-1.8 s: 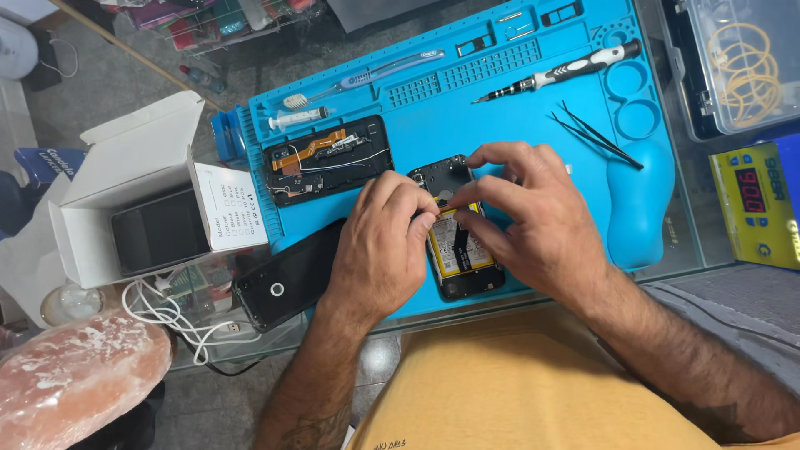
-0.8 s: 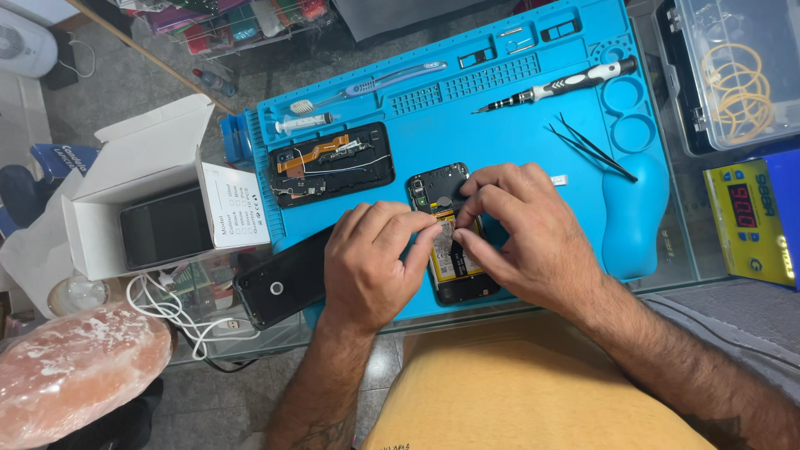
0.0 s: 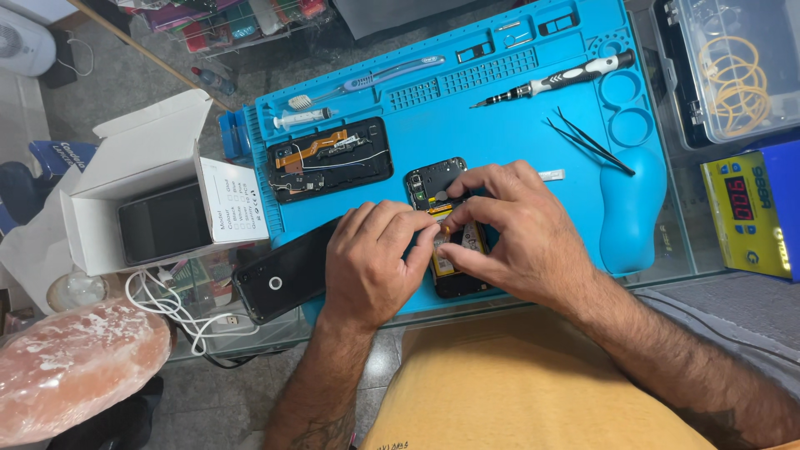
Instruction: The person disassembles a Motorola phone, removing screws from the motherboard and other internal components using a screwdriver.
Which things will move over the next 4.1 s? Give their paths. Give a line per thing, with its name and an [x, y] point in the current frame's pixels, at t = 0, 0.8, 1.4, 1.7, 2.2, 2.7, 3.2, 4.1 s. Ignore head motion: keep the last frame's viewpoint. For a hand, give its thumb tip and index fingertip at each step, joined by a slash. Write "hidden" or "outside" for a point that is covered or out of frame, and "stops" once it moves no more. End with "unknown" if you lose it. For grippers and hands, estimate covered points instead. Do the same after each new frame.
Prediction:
left hand: [434, 220]/[428, 223] [437, 227]/[431, 226] [438, 242]/[422, 220] [438, 238]/[432, 228] [435, 248]/[426, 227] [440, 253]/[430, 232] [444, 252]/[438, 228] [452, 259]/[433, 217]
right hand: [441, 248]/[450, 228] [444, 229]/[454, 219] [452, 220]/[457, 215] [456, 223]/[459, 217] [449, 242]/[449, 240] [489, 203]/[477, 203] [486, 209]/[468, 211] [470, 254]/[444, 224]

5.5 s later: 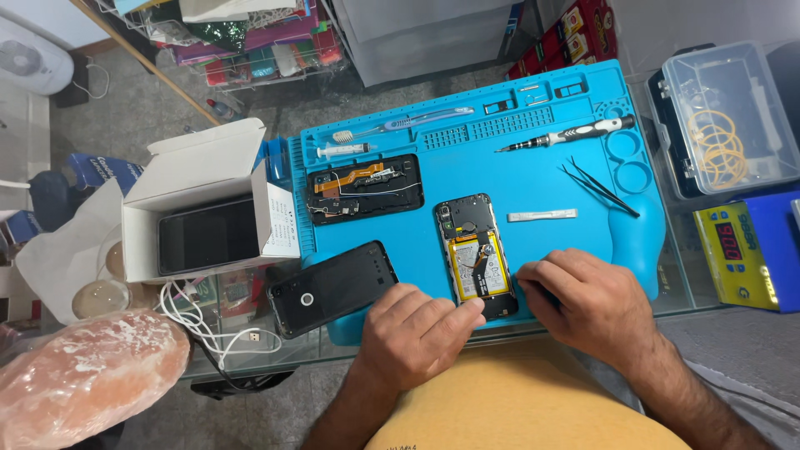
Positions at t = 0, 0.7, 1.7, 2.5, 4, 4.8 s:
opened phone with yellow-edged battery: [476, 257] [476, 257] [492, 234] [497, 237] [501, 240] [507, 239]
black phone back cover: [332, 288] [332, 288] [327, 289] [373, 273] [368, 316] [375, 276]
left hand: [485, 320]/[477, 304] [342, 345]/[311, 300] [323, 336]/[255, 288] [391, 313]/[374, 235] [343, 327]/[362, 330] [357, 295]/[372, 280]
right hand: [523, 282]/[526, 276] [566, 275]/[568, 269] [505, 331]/[476, 293] [521, 306]/[509, 281] [530, 311]/[519, 293] [415, 334]/[390, 328]

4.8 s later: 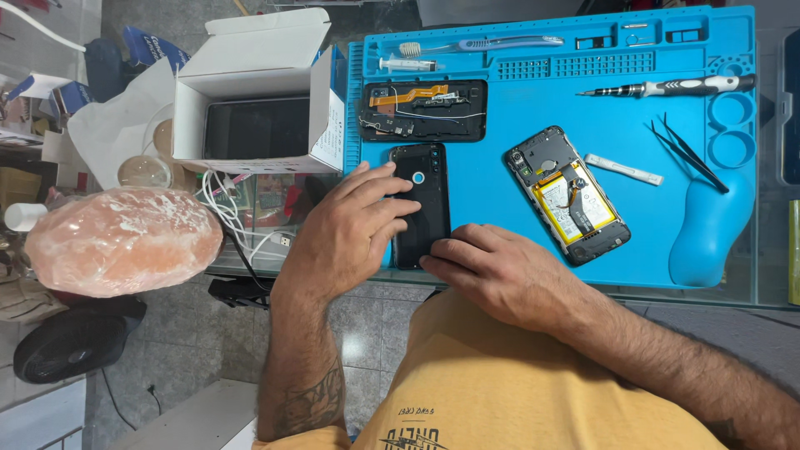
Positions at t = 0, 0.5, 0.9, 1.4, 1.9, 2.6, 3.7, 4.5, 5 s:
opened phone with yellow-edged battery: [566, 196] [566, 196] [559, 200] [543, 210] [551, 201] stops
black and white precision screwdriver: [669, 87] [669, 87] [669, 87] [669, 87] [669, 87] [669, 87] [679, 79] [672, 287] [723, 274]
flat silvery-white strip: [624, 169] [624, 169] [624, 169] [624, 169] [628, 169] [628, 177] hidden [697, 132] [697, 132]
left hand: [400, 219]/[417, 207] [421, 240]/[417, 209] [536, 293]/[526, 185] [546, 283]/[510, 201] [579, 285]/[559, 249] [575, 309]/[572, 286] [576, 305]/[574, 293] [576, 307]/[573, 288] [579, 303]/[576, 285]
right hand: [450, 271]/[425, 259] [513, 282]/[492, 248] [631, 251]/[621, 226] [666, 223]/[663, 207] [657, 191]/[673, 168] [649, 179]/[669, 189] [715, 92]/[722, 81] [671, 289]/[681, 277] [716, 276]/[665, 280]

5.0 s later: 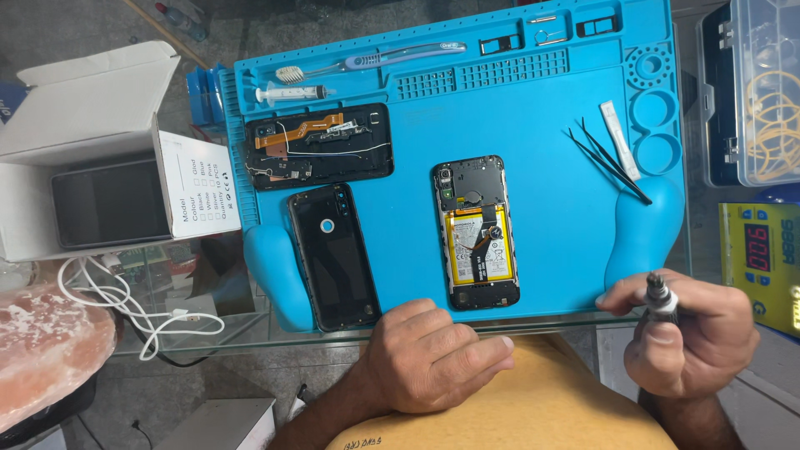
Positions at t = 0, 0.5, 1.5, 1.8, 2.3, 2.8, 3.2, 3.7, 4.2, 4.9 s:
black and white precision screwdriver: [660, 304] [709, 302] [685, 238] [749, 158] [564, 126] [544, 131] [542, 130] [542, 128] [545, 127] [548, 130]
left hand: [516, 356]/[508, 343] [512, 367]/[503, 353] [462, 286]/[466, 262] [498, 177]/[442, 184] [531, 167]/[520, 135] [522, 165]/[501, 141] [516, 161]/[495, 148] [520, 162]/[496, 141] [520, 165]/[492, 141] [526, 157]/[522, 132]
right hand: [652, 313]/[606, 302] [678, 321]/[697, 289] [694, 266]/[742, 208] [685, 129]/[626, 128] [535, 143]/[603, 64] [524, 151]/[568, 93] [520, 149]/[550, 99] [527, 147]/[576, 86] [531, 143]/[572, 87] [503, 164]/[584, 90]

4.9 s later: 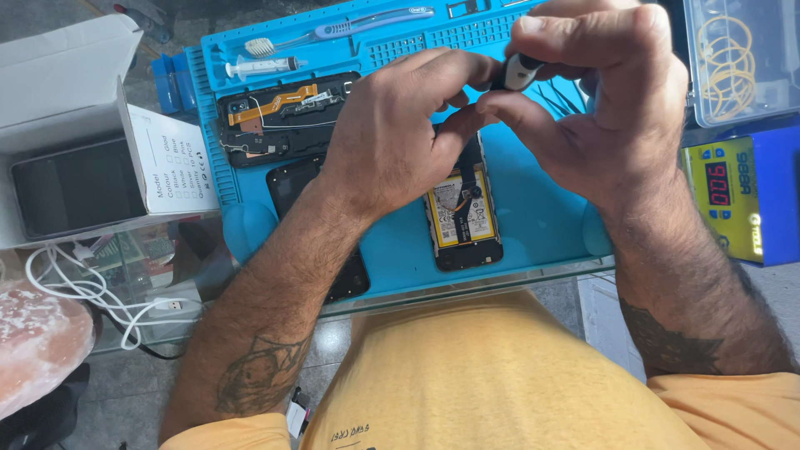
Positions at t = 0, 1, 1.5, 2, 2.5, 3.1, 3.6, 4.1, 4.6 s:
black and white precision screwdriver: [515, 72] [512, 69] [508, 70] [510, 72] [505, 73] [512, 63] [505, 68] [488, 43] [442, 22]
left hand: [497, 110]/[492, 85] [506, 103]/[490, 92] [503, 104]/[487, 93] [510, 107]/[496, 90] [503, 115]/[500, 50] [502, 115]/[494, 82] [502, 115]/[484, 86] [493, 88]/[478, 68] [467, 57]/[461, 43]
right hand: [476, 114]/[546, 31] [470, 101]/[510, 30] [484, 117]/[512, 36] [502, 95]/[499, 28] [524, 88]/[506, 27] [514, 78]/[501, 17] [516, 71]/[501, 22] [514, 71]/[526, 33] [462, 100]/[487, 70]

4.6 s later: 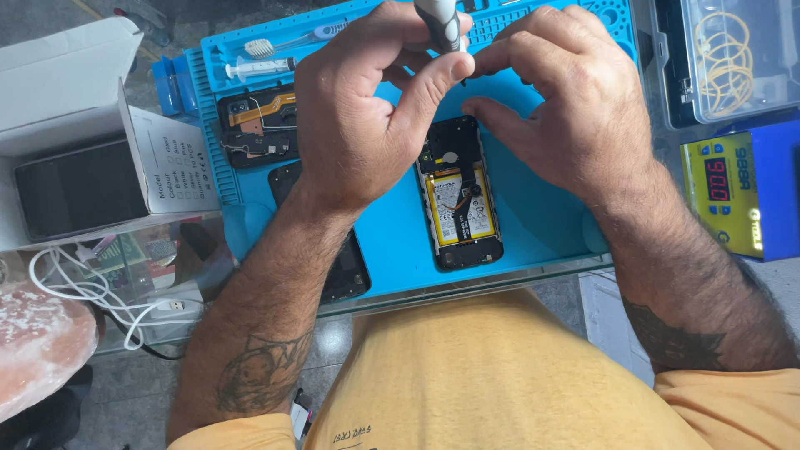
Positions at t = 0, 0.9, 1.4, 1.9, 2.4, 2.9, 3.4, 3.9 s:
black and white precision screwdriver: [440, 21] [401, 8] [34, 18] [253, 291] [290, 246] [311, 243] [319, 246] [328, 249]
left hand: [465, 56]/[459, 42] [416, 26]/[403, 20] [134, 165]/[121, 120] [271, 297]/[258, 286] [297, 267]/[277, 258] [310, 260]/[288, 245] [315, 264]/[295, 245] [321, 267]/[304, 248]
right hand: [461, 99]/[486, 69] [497, 86]/[498, 82] [513, 178]/[517, 182] [528, 201]/[534, 211] [529, 200]/[535, 208] [531, 201]/[535, 209] [541, 190]/[544, 195] outside

